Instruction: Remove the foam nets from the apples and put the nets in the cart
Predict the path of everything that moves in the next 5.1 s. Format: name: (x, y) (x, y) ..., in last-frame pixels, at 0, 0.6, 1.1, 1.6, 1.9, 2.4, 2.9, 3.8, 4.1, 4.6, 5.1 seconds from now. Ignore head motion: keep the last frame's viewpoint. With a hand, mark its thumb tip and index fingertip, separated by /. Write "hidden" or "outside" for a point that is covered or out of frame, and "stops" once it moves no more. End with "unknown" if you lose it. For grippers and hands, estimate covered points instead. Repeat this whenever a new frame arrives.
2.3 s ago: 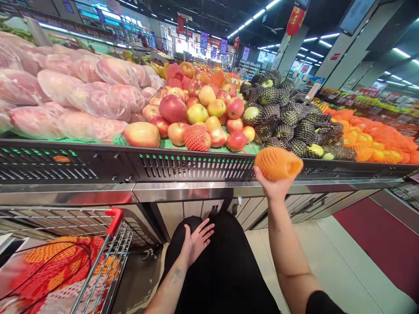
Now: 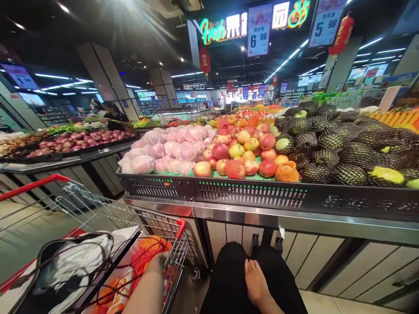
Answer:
orange foam net: hidden (224, 242) (241, 262) (257, 262) (255, 258) (255, 260) (257, 260) (256, 264) (250, 267) (252, 258) (245, 262)
yellow-red apple: (202, 169) (202, 169) (202, 169) (202, 169) (203, 169) (204, 168) (199, 174) (239, 248) (245, 252) (245, 253) (243, 263)
right hand: (250, 286)/(242, 263) (243, 262)/(237, 256) (244, 257)/(246, 257) (256, 246)/(253, 247) (255, 247)/(254, 249) (257, 248)/(254, 245) (257, 248)/(254, 245) (254, 252)/(251, 253) (248, 255)/(247, 256) (253, 248)/(252, 248) (250, 244)/(242, 245)

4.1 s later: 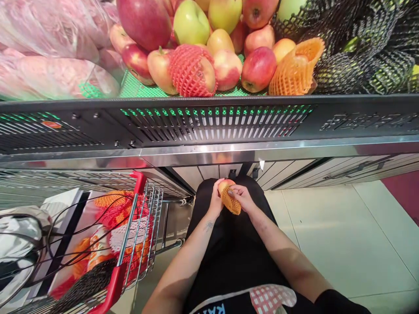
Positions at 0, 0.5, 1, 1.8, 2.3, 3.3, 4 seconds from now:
orange foam net: (230, 201) (231, 193) (224, 198) (224, 195) (223, 196) (226, 192) (224, 191)
yellow-red apple: (225, 188) (224, 189) (223, 197) (223, 195) (222, 196) (225, 191) (224, 189)
left hand: (231, 191)/(224, 179) (227, 190)/(227, 182) (214, 193)/(213, 187) (215, 184)/(214, 187) (218, 182)/(214, 185) (226, 205)/(217, 200) (217, 188)/(215, 194)
right hand: (228, 193)/(227, 192) (232, 185)/(231, 184) (229, 181)/(221, 183) (232, 181)/(218, 185) (227, 183)/(215, 189) (233, 180)/(221, 181) (229, 180)/(220, 180)

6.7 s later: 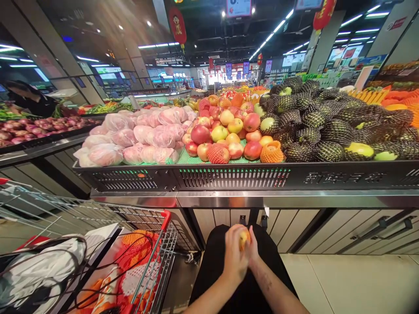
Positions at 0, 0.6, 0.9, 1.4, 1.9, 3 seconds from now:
orange foam net: (243, 242) (236, 234) (234, 234) (229, 237) (225, 245) (228, 239)
yellow-red apple: (244, 237) (236, 232) (234, 232) (231, 235) (228, 245) (231, 239)
left hand: (247, 242)/(247, 235) (237, 238)/(229, 237) (233, 237)/(229, 243) (221, 233)/(221, 238) stops
right hand: (249, 226)/(236, 229) (245, 224)/(229, 229) (244, 224)/(229, 229) (235, 236)/(229, 231) (229, 241)/(226, 233) (232, 238)/(225, 230)

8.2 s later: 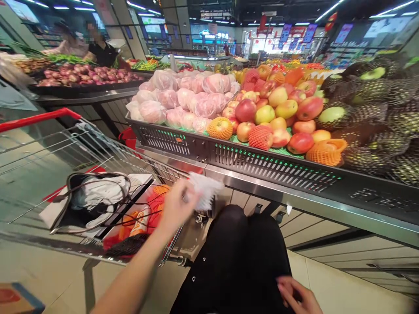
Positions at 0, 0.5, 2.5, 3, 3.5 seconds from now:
white foam net: (205, 191) (228, 245) (120, 234) stops
left hand: (199, 193)/(194, 193) (223, 240)/(226, 233) unknown
right hand: (278, 280)/(277, 277) (231, 235)/(226, 230) (245, 223)/(235, 224) (245, 224)/(235, 223) (246, 226)/(231, 225)

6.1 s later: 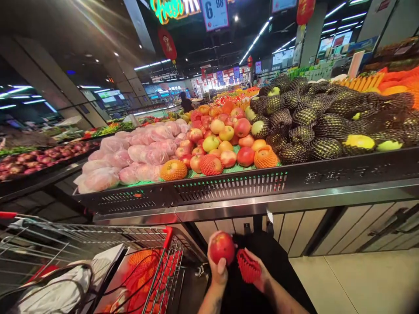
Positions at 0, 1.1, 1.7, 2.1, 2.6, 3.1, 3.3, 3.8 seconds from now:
red foam net: (248, 267) (244, 265) (238, 312) outside outside outside outside outside
large dark red apple: hidden (231, 251) (235, 274) (240, 289) (246, 307) (252, 310) (253, 313) (262, 288)
right hand: (244, 249)/(239, 255) (243, 248)/(243, 251) (238, 312)/(234, 309) outside outside (268, 280)/(249, 275) outside/(236, 283) (250, 303)/(255, 269)

